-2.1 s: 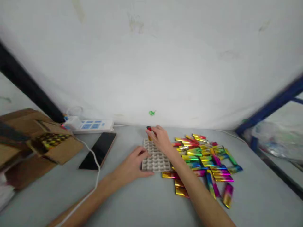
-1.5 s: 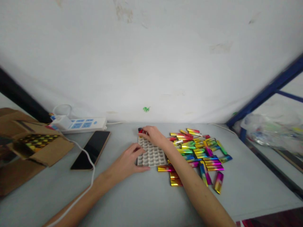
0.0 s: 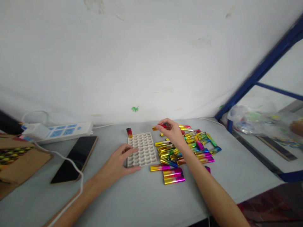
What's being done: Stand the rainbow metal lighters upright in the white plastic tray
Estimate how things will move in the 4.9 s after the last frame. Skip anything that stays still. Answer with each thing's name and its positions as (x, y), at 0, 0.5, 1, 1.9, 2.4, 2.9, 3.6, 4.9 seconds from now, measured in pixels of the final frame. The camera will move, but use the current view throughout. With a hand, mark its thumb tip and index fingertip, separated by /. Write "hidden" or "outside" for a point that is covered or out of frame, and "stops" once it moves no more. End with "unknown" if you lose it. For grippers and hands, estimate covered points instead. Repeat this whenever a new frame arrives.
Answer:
red and gold metal lighter: (160, 127) (156, 116) (139, 134) (134, 133) (130, 135) stops
red and gold metal lighter: (168, 132) (168, 132) (168, 132) (168, 132) (168, 132) (168, 132) (159, 123) (155, 137)
right hand: (155, 126)/(157, 126) (151, 115)/(157, 124) (136, 132)/(140, 138) (132, 132)/(138, 137) (131, 137)/(134, 134) (140, 134)/(143, 133) (157, 124)/(155, 124) (149, 134)/(151, 140)

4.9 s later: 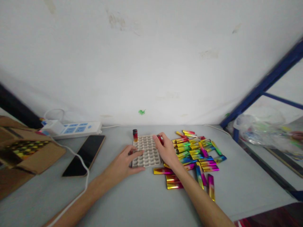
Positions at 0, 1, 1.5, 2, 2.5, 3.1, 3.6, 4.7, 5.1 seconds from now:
red and gold metal lighter: (160, 139) (137, 139) stops
red and gold metal lighter: (180, 140) (180, 140) (180, 140) (182, 134) (167, 128) (159, 137) (153, 139) (139, 140) (137, 141)
right hand: (154, 136)/(156, 143) (135, 143)/(138, 143) (184, 134)/(182, 132) (180, 137)/(181, 137) (170, 124)/(169, 126) (152, 133)/(157, 144) (149, 135)/(149, 140) (137, 141)/(138, 140) (134, 141)/(141, 139)

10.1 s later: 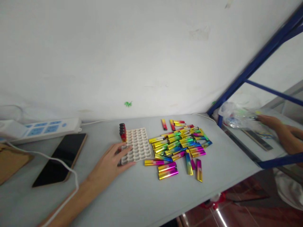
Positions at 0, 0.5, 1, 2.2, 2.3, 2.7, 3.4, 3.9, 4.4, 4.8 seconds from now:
red and gold metal lighter: (164, 124) (164, 124) (164, 124) (153, 123) (152, 125) (148, 131) (143, 139) (135, 138) (125, 139) (123, 139)
left hand: (133, 161)/(132, 149) (132, 162)/(132, 149) (133, 162)/(132, 149) (132, 162)/(132, 149) (132, 161)/(133, 149) (132, 162)/(133, 149) (133, 162)/(133, 149) (133, 162)/(133, 149) (130, 163)/(130, 156) (130, 163)/(128, 158)
right hand: (200, 203)/(201, 170) (193, 201)/(191, 173) (197, 184)/(193, 170) (154, 117)/(153, 122) (153, 118)/(151, 121) (149, 119)/(145, 134) (144, 130)/(142, 141) (132, 132)/(132, 135) (124, 137)/(125, 136) (123, 141)/(123, 140)

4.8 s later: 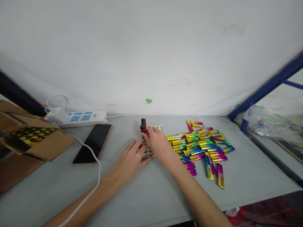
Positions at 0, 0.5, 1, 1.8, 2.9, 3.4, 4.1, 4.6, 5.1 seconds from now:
red and gold metal lighter: (196, 123) (196, 123) (196, 123) (197, 122) (174, 124) (172, 129) (156, 135) (145, 134) (144, 134)
left hand: (148, 155)/(146, 151) (149, 156)/(144, 151) (150, 154)/(142, 151) (149, 153)/(143, 147) (146, 148)/(140, 148) (139, 142)/(134, 147) (139, 143)/(131, 147) (145, 147)/(134, 149) (145, 146)/(133, 149)
right hand: (142, 134)/(143, 133) (147, 138)/(146, 138) (149, 139)/(146, 138) (198, 122)/(195, 122) (174, 118)/(170, 120) (165, 122)/(168, 134) (151, 129)/(154, 135) (143, 135)/(145, 136) (172, 122)/(172, 123)

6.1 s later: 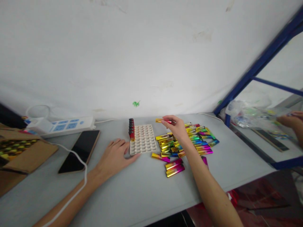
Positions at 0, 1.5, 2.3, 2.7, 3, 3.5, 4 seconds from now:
red and gold metal lighter: (164, 121) (147, 134) (134, 138) (132, 138) stops
right hand: (161, 121)/(163, 119) (143, 130)/(145, 137) (132, 140)/(134, 137) (128, 144)/(135, 140) (158, 136)/(161, 138) (185, 134)/(182, 130) (181, 135)/(177, 131)

